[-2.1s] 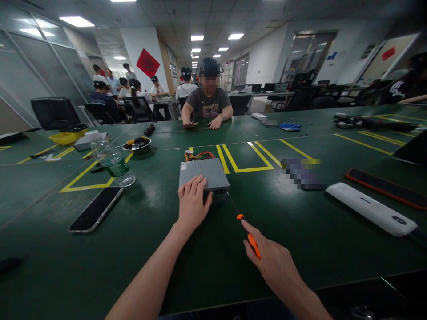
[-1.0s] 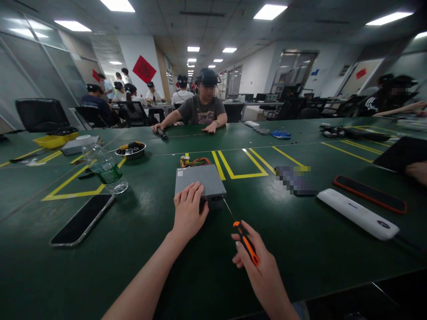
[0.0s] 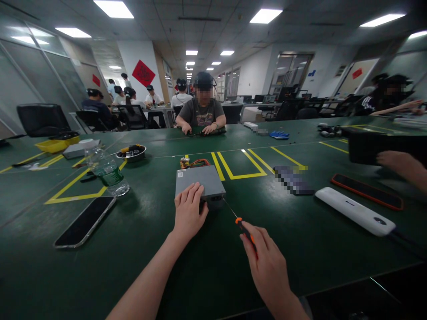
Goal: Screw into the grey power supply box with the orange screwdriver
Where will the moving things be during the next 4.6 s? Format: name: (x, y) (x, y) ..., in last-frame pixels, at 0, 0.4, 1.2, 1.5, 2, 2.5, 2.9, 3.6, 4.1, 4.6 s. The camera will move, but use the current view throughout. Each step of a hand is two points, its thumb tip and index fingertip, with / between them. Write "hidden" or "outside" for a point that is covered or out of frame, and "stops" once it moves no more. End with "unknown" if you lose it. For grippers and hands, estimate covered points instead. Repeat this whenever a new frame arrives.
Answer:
orange and black screwdriver: (241, 226) (237, 227) (238, 227) (240, 228) (239, 224) (237, 227) (235, 229) (238, 228) (247, 204) (227, 218)
right hand: (244, 239)/(241, 225) (239, 242)/(236, 227) (241, 237)/(241, 233) (244, 231)/(243, 235) (244, 240)/(239, 226) (239, 243)/(239, 231) (239, 245)/(235, 229) (242, 231)/(239, 237) (250, 223)/(244, 211) (238, 236)/(225, 222)

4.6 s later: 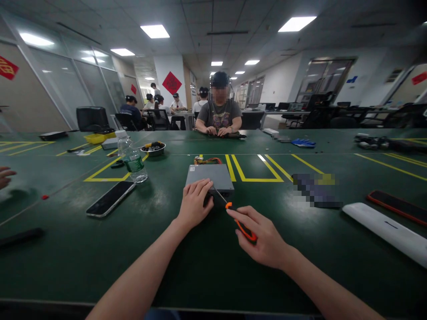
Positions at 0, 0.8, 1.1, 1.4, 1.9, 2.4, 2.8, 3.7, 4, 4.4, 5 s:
orange and black screwdriver: (232, 211) (235, 223) (234, 222) (234, 222) (223, 225) (224, 225) (223, 226) (217, 229) stops
left hand: (211, 198)/(215, 185) (211, 198)/(214, 185) (212, 198)/(214, 185) (212, 198)/(214, 185) (222, 206)/(224, 203) (216, 200)/(221, 186) stops
right hand: (242, 230)/(229, 213) (239, 242)/(231, 232) (237, 241)/(230, 230) (236, 240)/(230, 229) (224, 261)/(218, 240) (226, 259)/(222, 246) (223, 261)/(224, 251) (217, 271)/(212, 251) (218, 271)/(213, 249) (217, 270)/(217, 254) (216, 272)/(215, 252)

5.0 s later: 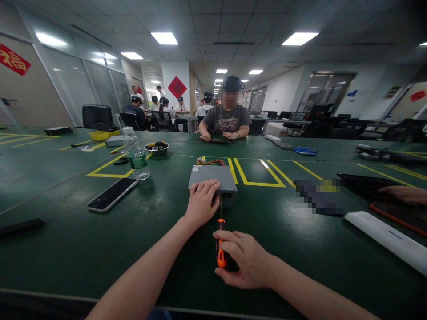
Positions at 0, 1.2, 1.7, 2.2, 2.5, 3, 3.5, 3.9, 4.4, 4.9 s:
right hand: (219, 270)/(218, 250) (223, 270)/(217, 245) (221, 270)/(218, 251) (222, 269)/(223, 250) (227, 267)/(222, 244) (224, 270)/(218, 245) (224, 273)/(219, 243) (225, 263)/(227, 248) (225, 264)/(226, 248) (226, 267)/(222, 246)

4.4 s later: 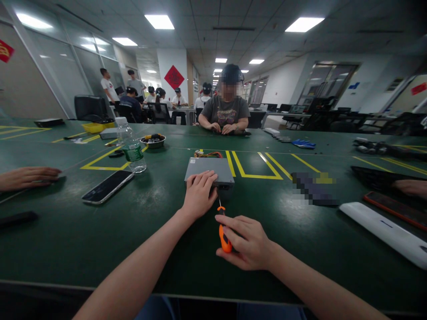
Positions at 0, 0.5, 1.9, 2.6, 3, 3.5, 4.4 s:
orange and black screwdriver: (222, 214) (221, 215) (232, 218) (245, 211) (241, 212) (237, 210) (236, 212)
right hand: (221, 253)/(222, 238) (221, 256)/(218, 236) (229, 232)/(230, 233) (244, 221)/(244, 223) (245, 240)/(237, 221) (237, 241)/(233, 230) (237, 229)/(232, 221)

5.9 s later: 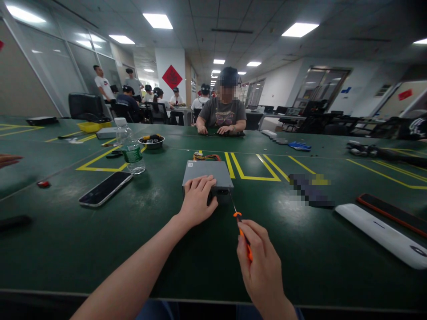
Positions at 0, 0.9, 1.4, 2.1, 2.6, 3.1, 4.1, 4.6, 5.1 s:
orange and black screwdriver: (240, 220) (244, 220) (243, 218) (241, 220) (244, 219) (240, 222) (223, 221) (226, 220) (228, 217)
right hand: (245, 240)/(240, 224) (244, 236)/(249, 226) (246, 238)/(242, 227) (244, 240)/(246, 227) (248, 240)/(246, 226) (245, 246)/(243, 229) (227, 245)/(218, 227) (229, 244)/(228, 225) (230, 239)/(231, 222)

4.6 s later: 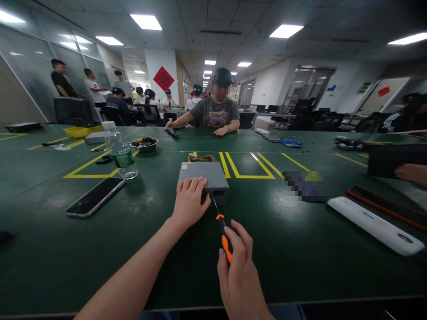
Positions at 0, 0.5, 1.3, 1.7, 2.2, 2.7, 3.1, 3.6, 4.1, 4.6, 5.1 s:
orange and black screwdriver: (222, 222) (224, 219) (218, 222) (219, 221) (217, 223) (221, 221) (221, 222) (217, 226) (207, 227) (218, 228) (218, 224)
right hand: (226, 247)/(224, 227) (227, 242)/(227, 224) (224, 251)/(211, 232) (221, 244)/(217, 233) (216, 246)/(221, 234) (222, 238)/(223, 231) (224, 234)/(224, 233) (219, 233)/(221, 235) (193, 235)/(199, 237) (222, 242)/(217, 228) (212, 234)/(216, 221)

